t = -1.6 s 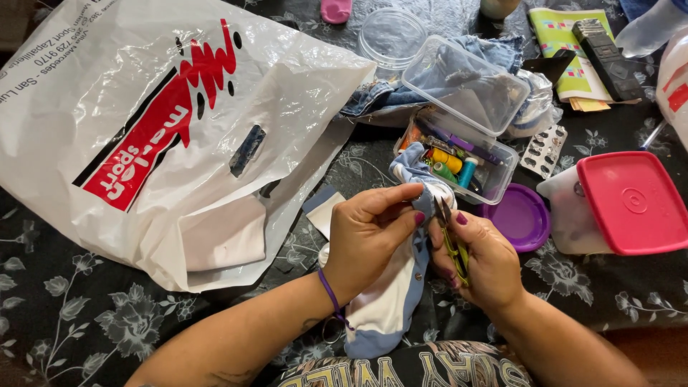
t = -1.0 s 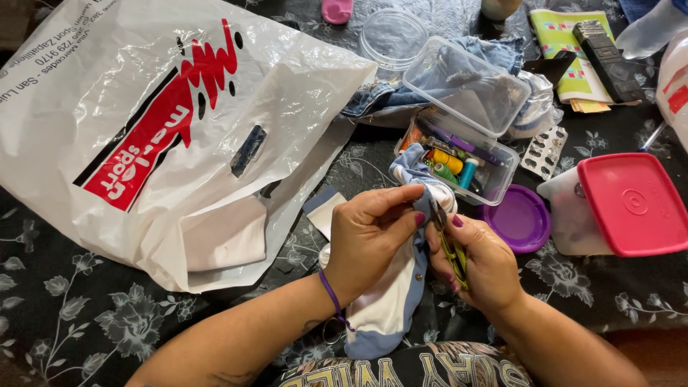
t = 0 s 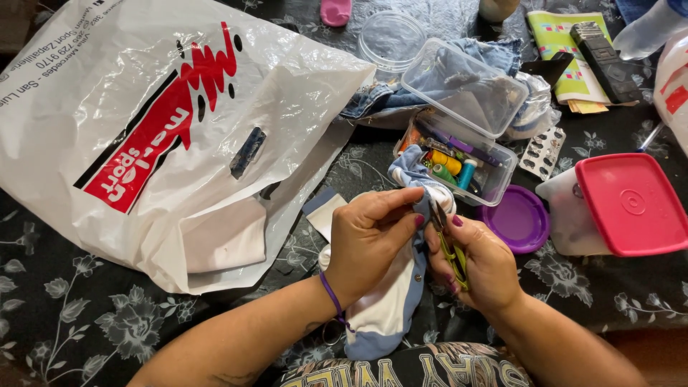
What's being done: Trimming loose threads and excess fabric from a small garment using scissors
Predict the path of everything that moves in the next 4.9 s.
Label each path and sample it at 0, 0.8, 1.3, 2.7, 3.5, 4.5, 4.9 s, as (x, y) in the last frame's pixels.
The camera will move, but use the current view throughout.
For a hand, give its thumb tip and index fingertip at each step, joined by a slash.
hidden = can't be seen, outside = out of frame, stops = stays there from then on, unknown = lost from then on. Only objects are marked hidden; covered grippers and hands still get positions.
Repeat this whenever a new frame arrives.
yellow-green thread snips: (448, 245) (466, 230) (448, 244) (451, 244) (477, 222) (451, 243) (455, 243)
left hand: (417, 216)/(415, 189) (424, 225)/(430, 200) (417, 216)/(414, 187) stops
right hand: (455, 215)/(430, 246) (478, 199)/(447, 228) (455, 214)/(430, 249) (455, 213)/(432, 249) (495, 191)/(461, 220) (456, 212)/(433, 246) (462, 208)/(436, 245)

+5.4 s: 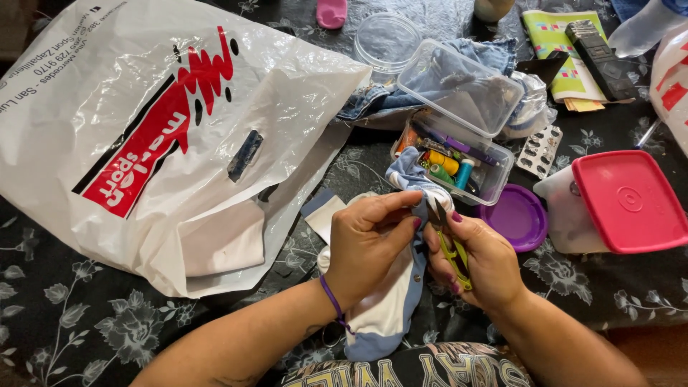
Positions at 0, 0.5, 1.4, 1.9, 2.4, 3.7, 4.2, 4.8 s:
white and blue baby garment: (400, 271) (401, 272) (401, 272) (401, 272) (401, 272) (394, 264) (390, 274) (385, 286)
yellow-green thread snips: (449, 243) (451, 242) (450, 247) (453, 247) (448, 243) (447, 248) (458, 209) (468, 201)
left hand: (416, 220)/(415, 192) (416, 222)/(420, 195) (415, 223)/(418, 197) (414, 223)/(417, 197) (412, 222)/(417, 196) (406, 205)/(399, 191) (407, 198)/(424, 183) (414, 236)/(424, 212)
right hand: (454, 211)/(432, 247) (458, 209)/(432, 243) (454, 215)/(432, 250) (458, 213)/(436, 252) (454, 211)/(433, 250) (448, 225)/(428, 251) (422, 211)/(433, 204) (452, 202)/(448, 204)

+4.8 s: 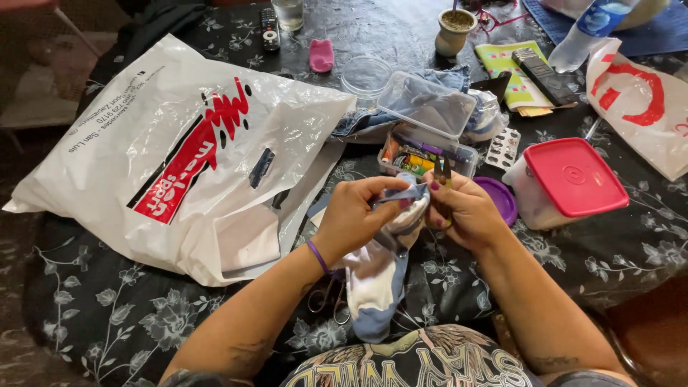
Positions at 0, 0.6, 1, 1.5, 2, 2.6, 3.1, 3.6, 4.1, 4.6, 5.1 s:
white and blue baby garment: (385, 254) (382, 256) (379, 258) (369, 252) (373, 244) (375, 255) (383, 246) (380, 236) stops
yellow-green thread snips: (442, 181) (452, 187) (438, 195) (443, 188) (467, 163) (444, 169) (432, 178) (411, 217) (406, 224) stops
left hand: (401, 207)/(407, 188) (393, 176)/(402, 192) (382, 173)/(395, 190) (390, 200)/(374, 190) (376, 208)/(377, 161) (373, 226)/(373, 222) (386, 222)/(386, 214) (382, 210)/(367, 234) (378, 210)/(373, 232) (378, 212)/(360, 237) (381, 215)/(361, 239)
right hand: (430, 183)/(427, 185) (423, 199)/(421, 190) (412, 211)/(408, 200) (440, 178)/(424, 193) (452, 162)/(444, 171) (409, 197)/(423, 183) (407, 200)/(412, 182) (419, 211)/(393, 231) (411, 209)/(399, 244) (409, 209)/(400, 246) (405, 212)/(400, 248)

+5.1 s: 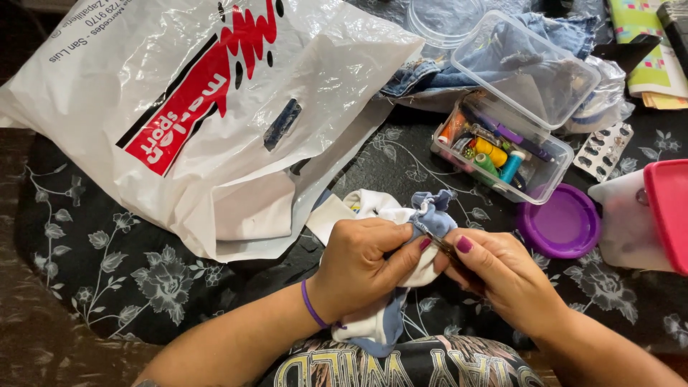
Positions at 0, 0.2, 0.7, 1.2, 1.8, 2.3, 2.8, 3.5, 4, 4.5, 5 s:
left hand: (426, 240)/(391, 264) (425, 240)/(397, 261) (417, 232)/(385, 257) (419, 235)/(401, 253) (420, 238)/(409, 248) (420, 243)/(408, 249) (416, 243)/(411, 241) (415, 247)/(402, 252) (419, 246)/(412, 244) (406, 244)/(407, 237) (413, 247)/(413, 232)
right hand: (459, 237)/(438, 276) (455, 236)/(439, 275) (456, 238)/(443, 276) (455, 238)/(441, 275) (454, 238)/(442, 275) (448, 239)/(457, 279) (449, 238)/(448, 279) (445, 239)/(445, 280) (449, 237)/(446, 283) (448, 242)/(441, 286) (447, 237)/(433, 273)

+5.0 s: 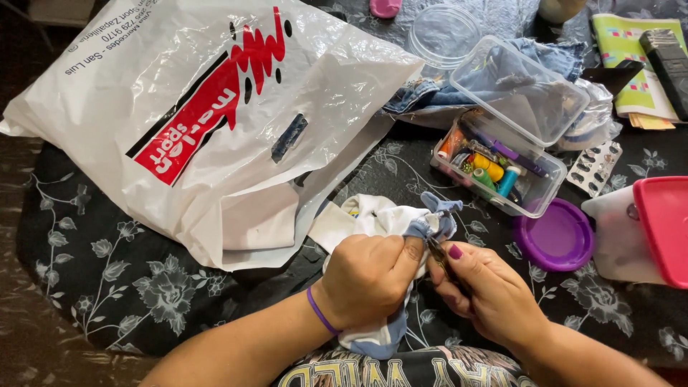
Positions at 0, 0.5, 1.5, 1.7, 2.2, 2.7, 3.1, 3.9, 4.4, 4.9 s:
white and blue baby garment: (415, 273) (415, 269) (418, 263) (419, 262) (404, 225) (405, 223) (406, 222) (402, 281) (403, 281) (400, 288)
left hand: (418, 253)/(417, 239) (414, 245)/(414, 235) (415, 246)/(418, 233) (416, 245)/(420, 231) (423, 247)/(417, 250) (417, 243)/(420, 231) (415, 243)/(418, 235) (425, 248)/(399, 263) (425, 249)/(403, 257) (428, 252)/(409, 260)
right hand: (450, 245)/(436, 280) (457, 245)/(438, 278) (454, 250)/(433, 282) (455, 249)/(433, 280) (461, 242)/(447, 273) (454, 252)/(439, 286) (456, 251)/(438, 284) (470, 252)/(453, 291) (464, 252)/(454, 290) (463, 250)/(451, 286)

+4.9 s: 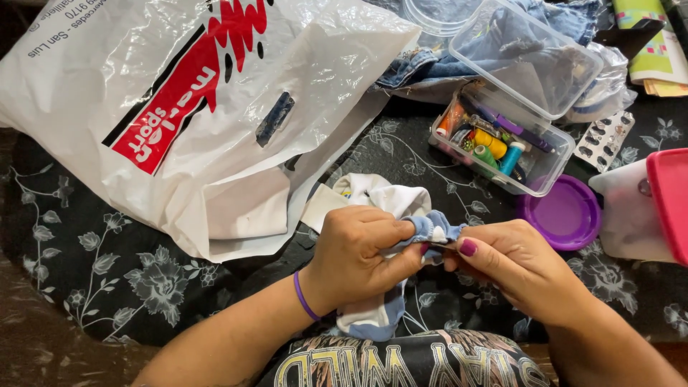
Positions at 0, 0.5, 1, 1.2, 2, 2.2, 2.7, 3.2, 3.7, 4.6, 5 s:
yellow-green thread snips: (447, 246) (442, 243) (440, 241) (448, 238) (443, 239) (441, 239) (438, 240) stops
left hand: (423, 243)/(403, 251) (422, 241)/(394, 256) (421, 239)/(407, 243) (429, 242)/(404, 245) (422, 234)/(390, 251) (421, 235)/(389, 252) (418, 235)/(394, 250) (420, 236)/(397, 249) (416, 232)/(392, 247) (422, 233)/(391, 255) (415, 227)/(387, 252)
right hand: (461, 240)/(449, 276) (455, 238)/(446, 273) (448, 239)/(467, 272) (457, 236)/(472, 269) (453, 240)/(452, 274) (451, 239)/(452, 274) (448, 242)/(450, 272) (448, 233)/(454, 271) (447, 238)/(452, 272) stops

